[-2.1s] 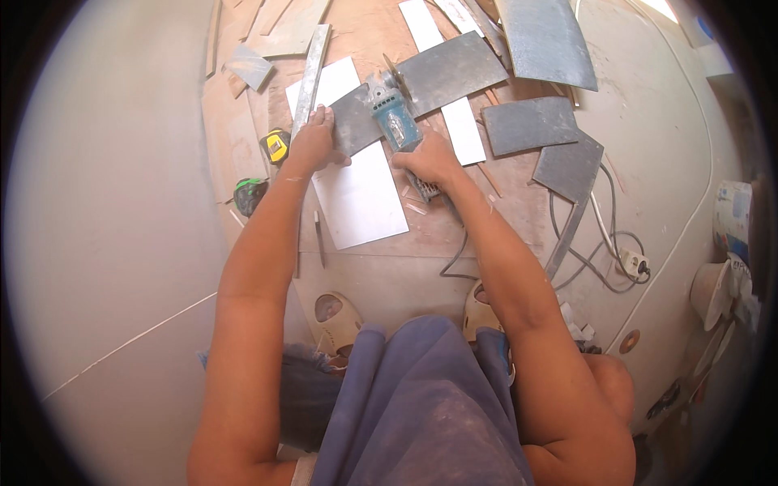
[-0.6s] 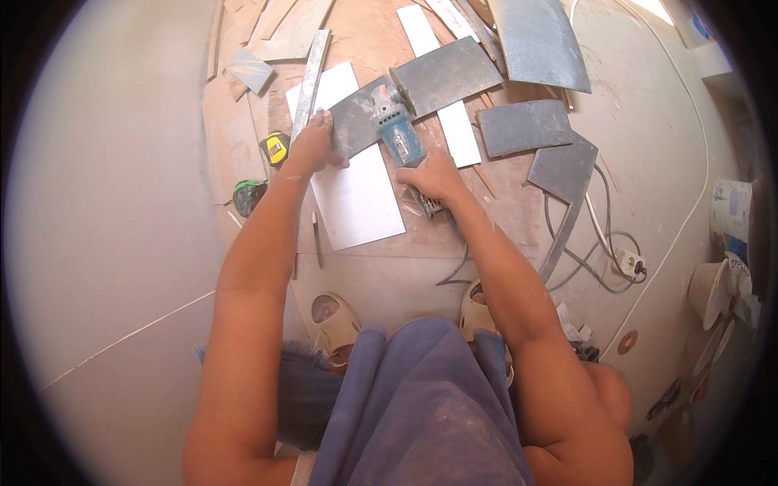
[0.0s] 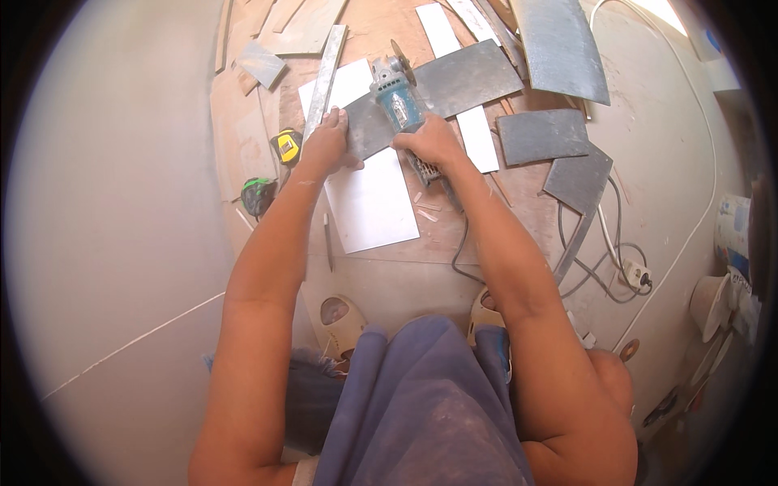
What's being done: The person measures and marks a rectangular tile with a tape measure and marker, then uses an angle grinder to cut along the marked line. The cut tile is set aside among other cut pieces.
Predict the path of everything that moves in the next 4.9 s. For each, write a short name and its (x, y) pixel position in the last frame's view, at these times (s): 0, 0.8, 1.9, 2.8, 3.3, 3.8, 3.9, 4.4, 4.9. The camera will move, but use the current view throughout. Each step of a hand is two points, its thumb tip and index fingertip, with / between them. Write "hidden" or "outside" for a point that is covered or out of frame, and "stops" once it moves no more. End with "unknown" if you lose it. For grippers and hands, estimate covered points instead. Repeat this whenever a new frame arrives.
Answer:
teal angle grinder: (400, 106) (406, 116) (424, 157) (397, 129) (397, 130) (401, 139) (402, 142) (408, 151) (412, 161)
left hand: (355, 170)/(339, 110) (355, 168)/(339, 109) (351, 165)/(337, 107) (343, 182)/(331, 123) stops
right hand: (397, 144)/(415, 132) (403, 158)/(422, 137) (420, 196)/(438, 172) (388, 169)/(409, 152) (390, 169)/(413, 154) (394, 181)/(417, 163) (395, 183)/(418, 165) (400, 191)/(418, 175) (404, 200)/(420, 181)

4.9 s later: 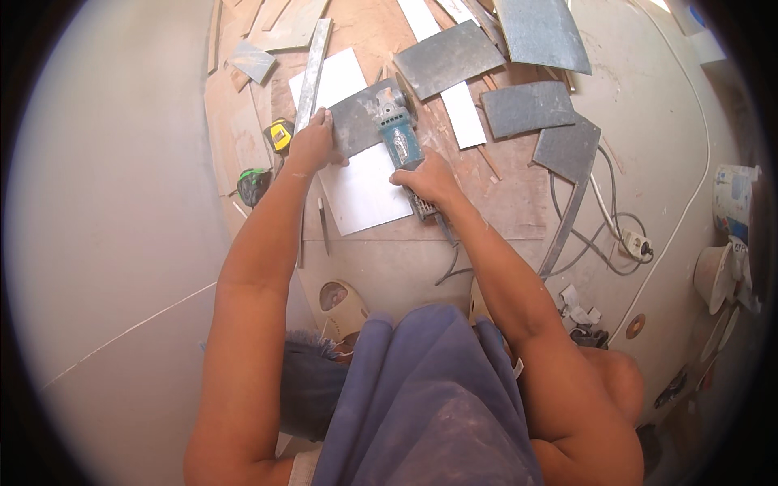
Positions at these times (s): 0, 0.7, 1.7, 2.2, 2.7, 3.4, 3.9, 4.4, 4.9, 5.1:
teal angle grinder: (401, 141) (404, 147) (373, 127) (369, 117) (363, 107) (364, 107) (365, 116) (380, 148) (382, 153) (374, 134)
dark gray tile piece: (363, 118) (362, 112) (354, 105) stops
left hand: (339, 165)/(323, 110) (357, 162)/(323, 125) (368, 160)/(341, 123) stops
right hand: (395, 179)/(411, 161) (400, 182)/(421, 161) (370, 165)/(392, 147) (369, 156)/(387, 142) (368, 146)/(384, 136) (369, 146)/(384, 135) (368, 154)/(385, 141) (381, 185)/(402, 165) (384, 190)/(404, 168) (376, 172)/(395, 155)

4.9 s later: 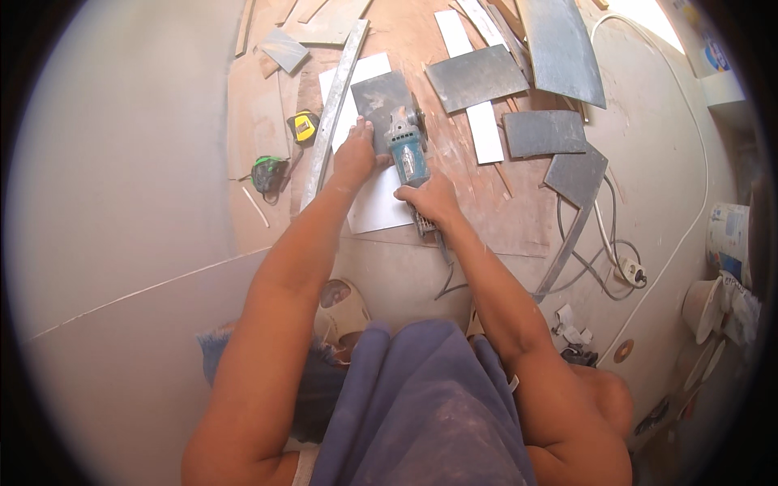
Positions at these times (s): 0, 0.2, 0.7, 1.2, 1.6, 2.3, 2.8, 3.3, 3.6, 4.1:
teal angle grinder: (408, 157) (402, 138) (396, 110) (397, 102) (426, 92) (648, 82) (637, 142) (633, 141) (635, 144) (627, 143)
dark gray tile piece: (385, 112) (382, 112) (377, 114) (377, 115) (389, 116) (390, 114) (384, 109) (386, 109) (383, 108) (383, 336)
left hand: (389, 163)/(365, 123) (388, 164)/(366, 124) (388, 165)/(369, 125) (397, 169)/(378, 127) (444, 180)/(430, 141) (404, 146)/(357, 132) (414, 135)/(357, 122) (410, 139)/(352, 125) (399, 141)/(343, 123) (401, 348)/(384, 342)
right hand: (400, 195)/(420, 177) (396, 176)/(413, 163) (390, 148)/(402, 140) (392, 136)/(410, 123) (419, 124)/(439, 115) (632, 109)/(659, 107) (622, 165)/(644, 174) (618, 156)/(642, 167) (628, 158)/(643, 173) (495, 180)/(501, 178)

